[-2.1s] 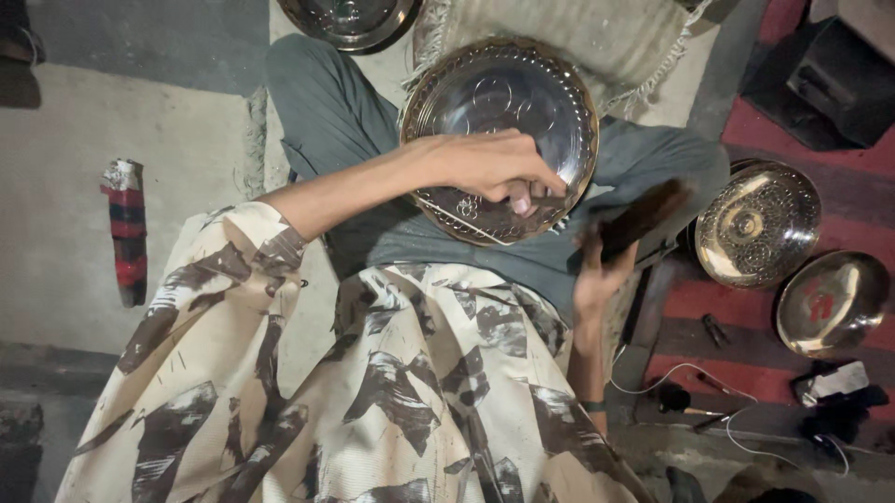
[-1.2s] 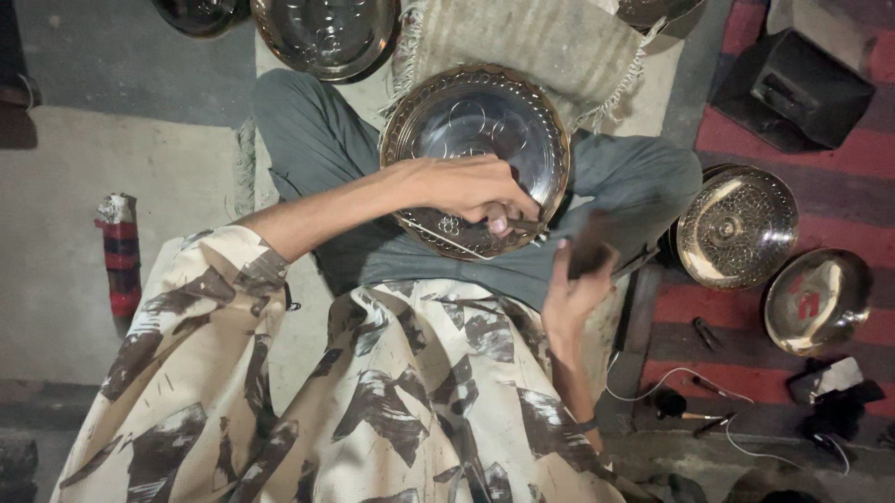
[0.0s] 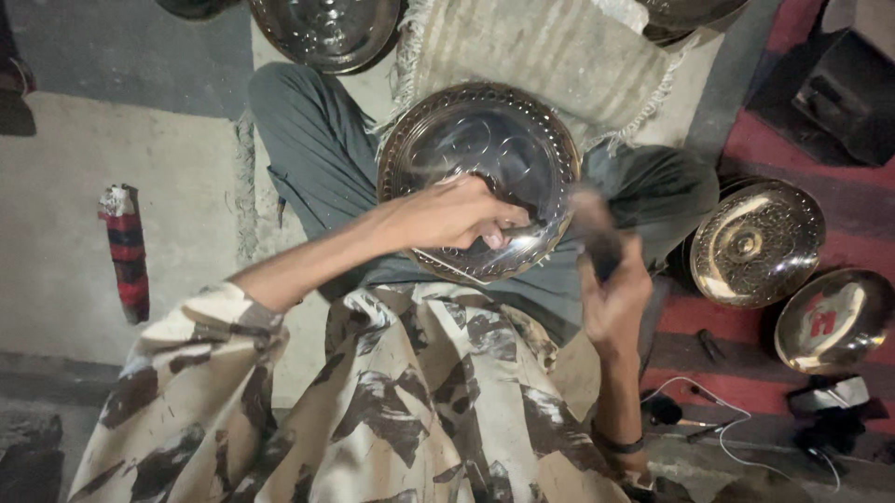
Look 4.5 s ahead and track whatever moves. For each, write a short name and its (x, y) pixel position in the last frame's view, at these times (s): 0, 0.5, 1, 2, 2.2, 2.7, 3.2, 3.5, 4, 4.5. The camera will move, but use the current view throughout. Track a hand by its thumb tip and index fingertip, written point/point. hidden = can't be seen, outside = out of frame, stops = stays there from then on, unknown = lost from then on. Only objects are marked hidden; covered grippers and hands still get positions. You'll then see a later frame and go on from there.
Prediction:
small metal chisel: (515, 228) (492, 216) (475, 207) (488, 205) (495, 208) (511, 217) (520, 244) (518, 261) (491, 205) (493, 210)
wooden mallet stick: (598, 235) (549, 204) (545, 140) (534, 176) (538, 184) (607, 213) (584, 259) (587, 279) (640, 230) (637, 171)
left hand: (478, 233)/(529, 221) (481, 226)/(497, 212) (464, 224)/(473, 200) (484, 224)/(486, 204) (485, 223)/(492, 203) (492, 233)/(512, 214) (489, 243)/(527, 233) (491, 258)/(513, 259) (483, 228)/(495, 203) (479, 222)/(493, 204)
right hand: (583, 258)/(601, 230) (590, 230)/(603, 198) (581, 196)/(587, 175) (576, 197)/(583, 162) (576, 199)/(580, 160) (593, 242)/(608, 208) (576, 272)/(606, 245) (567, 279)/(588, 259) (601, 244)/(641, 224) (605, 198)/(637, 173)

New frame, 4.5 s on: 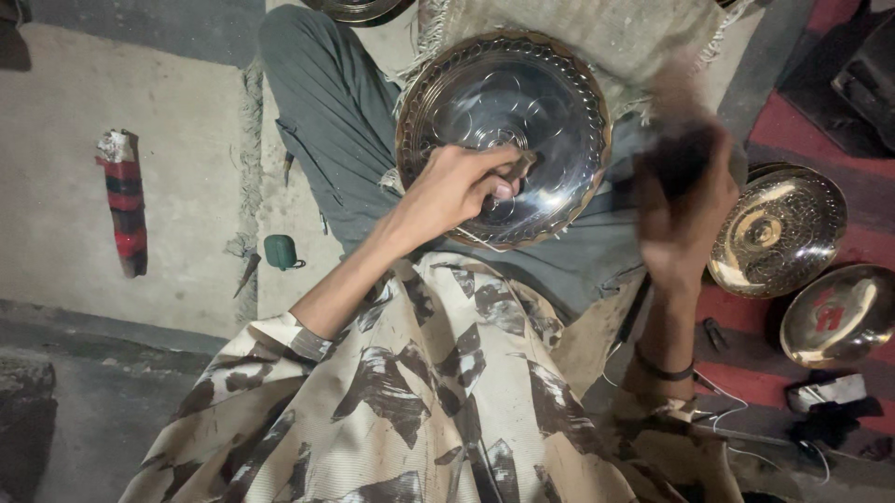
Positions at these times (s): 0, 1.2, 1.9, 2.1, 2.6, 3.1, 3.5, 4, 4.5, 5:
small metal chisel: (519, 169) (471, 164) (536, 161) (557, 194) (562, 217) (556, 213) (552, 194) (549, 180) (535, 166) (520, 161)
wooden mallet stick: (680, 133) (508, 79) (692, 171) (666, 218) (680, 251) (631, 231) (670, 201) (700, 180) (675, 149) (584, 133)
left hand: (503, 182)/(520, 162) (480, 182)/(472, 162) (529, 183)/(553, 150) (534, 210)/(571, 191) (535, 213)/(573, 214) (519, 208)/(565, 210) (520, 197)/(561, 184) (528, 190)/(552, 168) (518, 181)/(540, 159) (511, 175)/(523, 154)
right hand: (640, 161)/(679, 134) (568, 122)/(526, 77) (635, 193)/(702, 171) (617, 216)/(651, 198) (607, 247)/(669, 226) (596, 239)/(635, 204) (614, 222)/(671, 190) (628, 199)/(709, 166) (623, 190)/(655, 134) (628, 178)/(623, 120)

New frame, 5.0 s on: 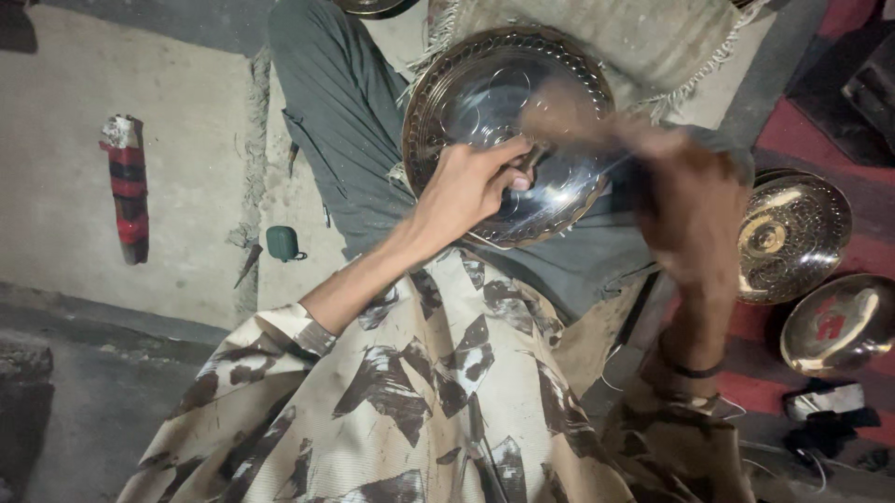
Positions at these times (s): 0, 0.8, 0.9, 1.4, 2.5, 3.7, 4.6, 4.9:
small metal chisel: (529, 159) (501, 154) (500, 153) (510, 155) (552, 170) (557, 236) (494, 158) (487, 159)
wooden mallet stick: (594, 133) (629, 86) (673, 49) (564, 99) (649, 165) (638, 281) (647, 206) (690, 181)
left hand: (519, 173)/(532, 152) (509, 170)/(502, 155) (510, 170)/(503, 155) (513, 171)/(508, 157) (527, 187)/(548, 171) (517, 227)/(560, 230) (501, 182)/(497, 154) (495, 179)/(488, 157)
right hand: (637, 180)/(634, 121) (659, 130)/(676, 66) (649, 120)/(676, 52) (645, 133)/(607, 90) (638, 203)/(651, 169) (595, 265)/(645, 264) (597, 213)/(616, 204) (640, 199)/(669, 184)

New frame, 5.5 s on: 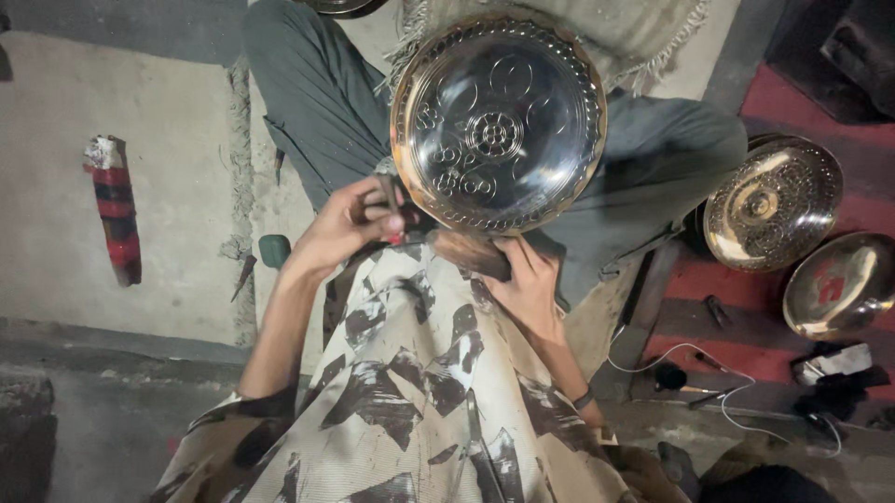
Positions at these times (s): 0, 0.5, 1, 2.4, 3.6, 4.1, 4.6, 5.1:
small metal chisel: (389, 196) (368, 193) (391, 193) (484, 141) (498, 152) (525, 157) (536, 183) (530, 195)
wooden mallet stick: (468, 253) (502, 256) (597, 236) (674, 157) (543, 119) (615, 139) (585, 197) (643, 233)
left hand: (401, 225)/(400, 206) (386, 214)/(381, 196) (406, 218)/(408, 193) (488, 162)/(488, 131) (494, 166)/(500, 145) (500, 175)/(526, 152) (498, 187)/(534, 178) (534, 191)/(517, 205)
right hand: (483, 270)/(497, 244) (488, 256)/(514, 249) (536, 235)/(556, 227) (625, 162)/(647, 151) (600, 128)/(568, 83) (618, 191)/(619, 135) (597, 216)/(624, 174) (587, 230)/(630, 206)

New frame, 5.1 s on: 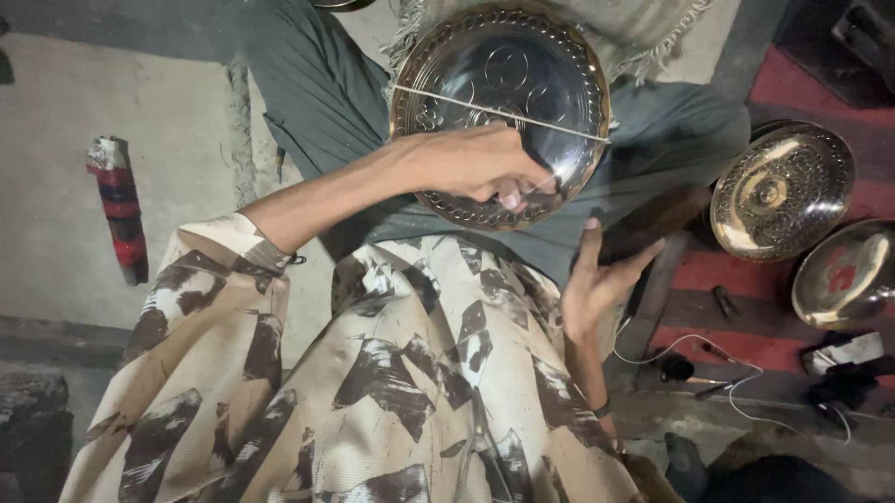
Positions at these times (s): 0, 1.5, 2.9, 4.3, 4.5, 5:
small metal chisel: (537, 187) (502, 138) (555, 157) (549, 164) (549, 158) (520, 133)
wooden mallet stick: (652, 224) (626, 49) (662, 181) (593, 151) (593, 139) (622, 65)
left hand: (541, 183)/(524, 198) (489, 159)/(505, 139) (536, 168)/(571, 145) (514, 163)/(564, 148) (506, 168)/(549, 146) (496, 152)/(518, 122)
right hand: (594, 222)/(638, 196) (588, 113)/(626, 45) (616, 187)/(655, 168) (598, 196)/(648, 148) (605, 187)/(650, 128) (613, 149)/(612, 100)

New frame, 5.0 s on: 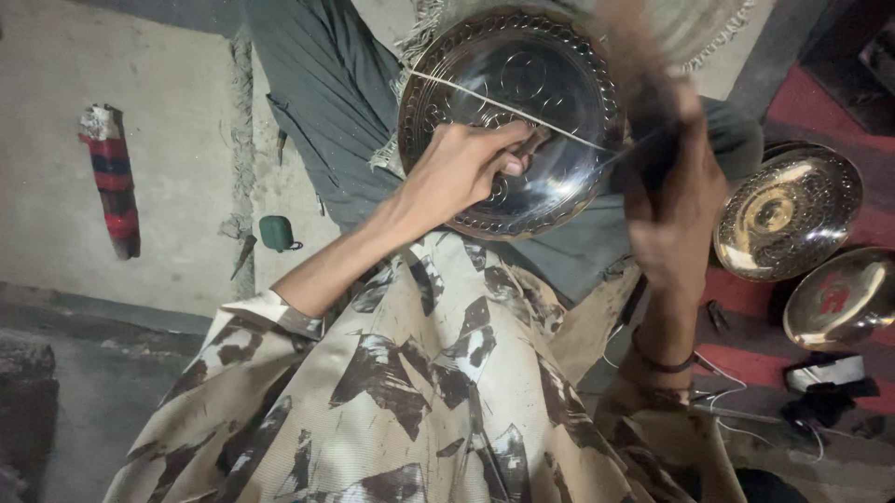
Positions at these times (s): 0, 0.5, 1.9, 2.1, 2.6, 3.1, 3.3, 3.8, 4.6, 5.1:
small metal chisel: (533, 144) (515, 132) (410, 74) (406, 57) (546, 124) (557, 130) (554, 133) (546, 143) (559, 159) (550, 154)
wooden mallet stick: (643, 84) (574, 32) (691, 110) (681, 112) (751, 204) (596, 103) (656, 106) (568, 113) (713, 142) (573, 117)
left hand: (507, 161)/(532, 133) (493, 158)/(512, 129) (413, 103)/(406, 64) (413, 86)/(411, 50) (535, 154)/(547, 128) (534, 149)/(552, 130) (533, 151)/(551, 131) (522, 154)/(542, 140) (535, 169)/(551, 154) (528, 158)/(552, 144)
right hand: (626, 168)/(630, 120) (603, 135)/(587, 48) (626, 157)/(658, 155) (620, 170)/(658, 156) (670, 211)/(718, 195) (621, 173)/(648, 95) (617, 148)/(627, 108) (613, 197)/(620, 116) (616, 204)/(699, 173) (602, 187)/(629, 114)

